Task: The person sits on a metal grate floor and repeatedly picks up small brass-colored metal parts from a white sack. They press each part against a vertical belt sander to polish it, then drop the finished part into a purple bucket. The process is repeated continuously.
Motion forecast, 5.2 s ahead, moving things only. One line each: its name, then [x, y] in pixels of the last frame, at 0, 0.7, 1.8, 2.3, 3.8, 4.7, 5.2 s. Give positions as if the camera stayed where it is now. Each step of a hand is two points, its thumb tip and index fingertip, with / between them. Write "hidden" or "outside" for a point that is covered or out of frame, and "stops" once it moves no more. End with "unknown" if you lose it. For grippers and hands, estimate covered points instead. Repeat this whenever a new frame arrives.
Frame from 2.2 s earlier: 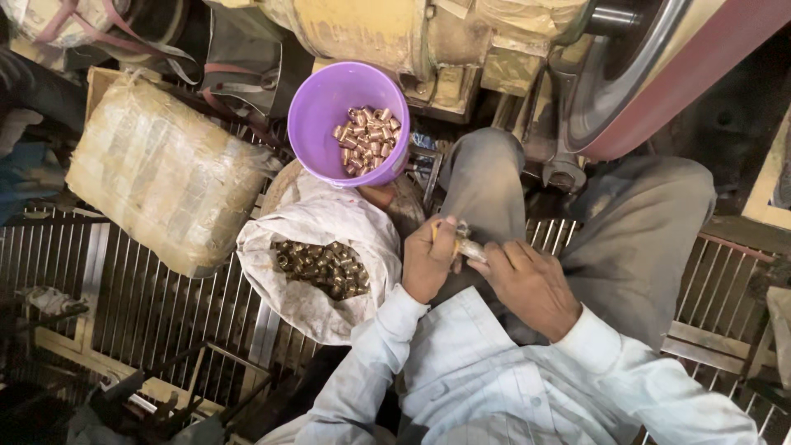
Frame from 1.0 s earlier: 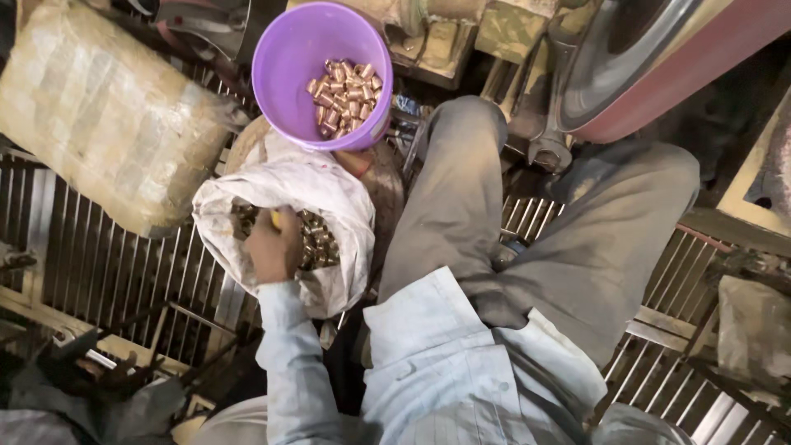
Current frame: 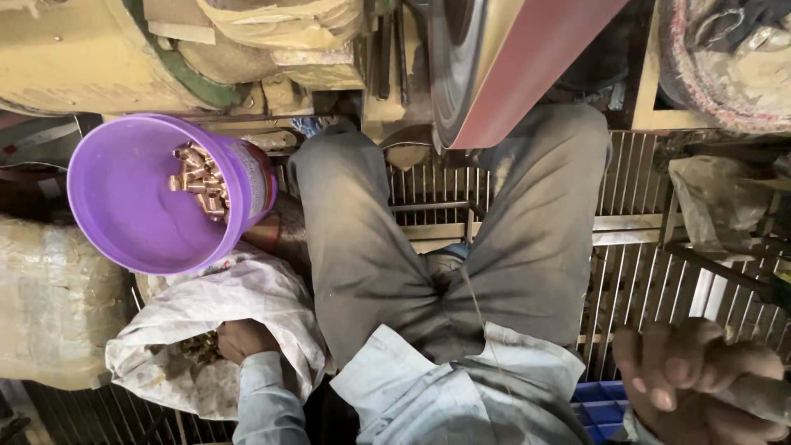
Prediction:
tape-wrapped holder rod: hidden [667, 350] [463, 348] [441, 323] [437, 274] [484, 237] [493, 146]
small brass part: hidden hidden [430, 332] [410, 307] [423, 273] [455, 233] [464, 143]
left hand: [249, 312]/[242, 316] [221, 328]/[220, 329] [429, 346]/[428, 313] [411, 314]/[411, 286] [404, 258]/[423, 262] [457, 248]/[464, 223] [466, 152]/[478, 148]
right hand: [756, 389]/[706, 390] [652, 371]/[635, 346] [471, 363]/[475, 338] [439, 339]/[442, 309] [437, 280]/[440, 287] [489, 248]/[486, 219] [493, 152]/[494, 135]

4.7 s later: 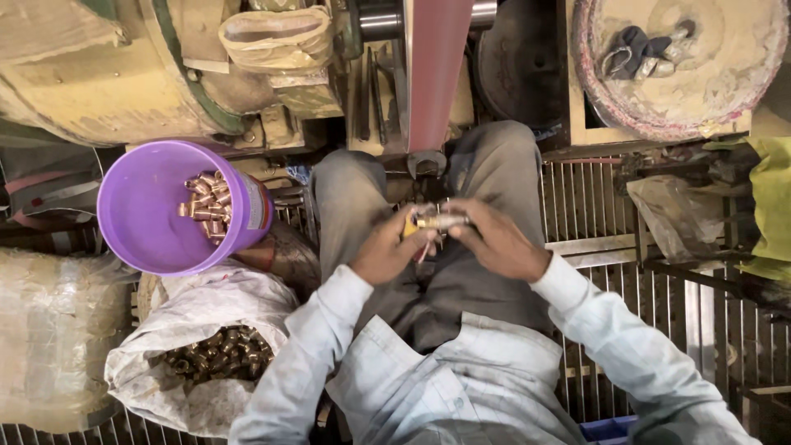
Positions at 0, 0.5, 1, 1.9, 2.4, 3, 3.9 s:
tape-wrapped holder rod: [450, 221] [450, 152] [448, 149] [449, 188] [454, 176] [453, 152] [453, 148]
small brass part: [426, 222] [427, 153] [426, 152] [430, 184] [434, 177] [433, 152] [432, 149]
left hand: [430, 235]/[434, 216] [430, 161]/[440, 159] [429, 158]/[438, 160] [444, 199]/[435, 167] [443, 188]/[442, 180] [439, 159]/[448, 159] [438, 156]/[448, 158]
right hand: [455, 230]/[450, 206] [451, 157]/[449, 143] [450, 150]/[446, 140] [462, 188]/[453, 191] [455, 181]/[451, 165] [456, 155]/[452, 147] [449, 143]/[442, 141]

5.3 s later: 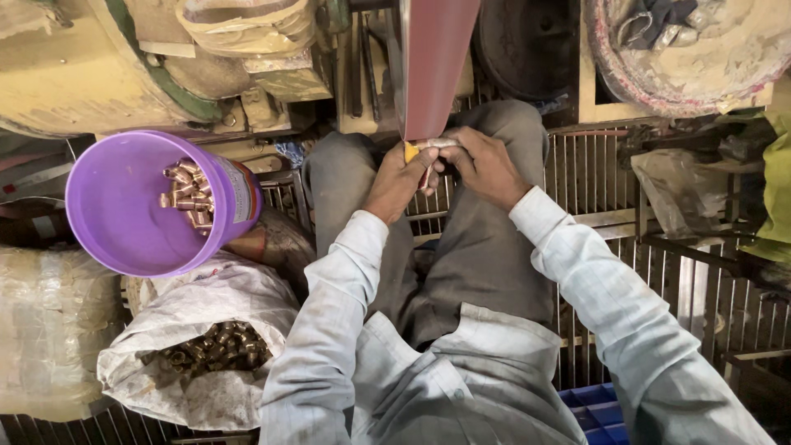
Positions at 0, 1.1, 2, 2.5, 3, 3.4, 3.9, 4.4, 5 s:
tape-wrapped holder rod: [446, 142] [446, 140] [441, 144] [441, 141] [441, 141] [452, 144] [438, 140] [436, 139] [430, 194]
small brass part: [425, 143] [426, 141] [423, 145] [423, 143] [423, 142] [428, 143] [417, 141] [417, 142] [410, 190]
left hand: [432, 149]/[439, 150] [436, 145]/[444, 144] [433, 153]/[441, 149] [433, 149]/[438, 151] [436, 148]/[444, 145] [439, 150]/[447, 144] [431, 152]/[438, 145] [429, 148]/[434, 147] [411, 195]/[418, 179]
right hand: [447, 147]/[444, 138] [445, 116]/[453, 148] [449, 152]/[442, 137] [445, 140]/[447, 138] [446, 126]/[451, 158] [456, 127]/[459, 156] [442, 148]/[439, 130] [442, 145]/[439, 139] [443, 189]/[452, 210]

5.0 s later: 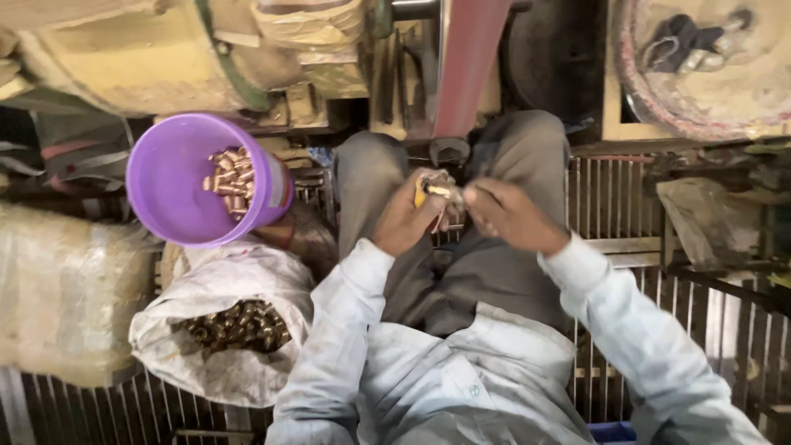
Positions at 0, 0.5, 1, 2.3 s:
tape-wrapped holder rod: [456, 195] [391, 256] [345, 281] [399, 285]
small brass part: [438, 190] [372, 255] hidden hidden
left hand: [439, 194]/[446, 181] [369, 246]/[372, 240] [278, 236]/[299, 239] [257, 310]/[237, 303]
right hand: [470, 192]/[476, 213] [389, 269]/[396, 261] [366, 277]/[347, 269] [394, 295]/[398, 273]

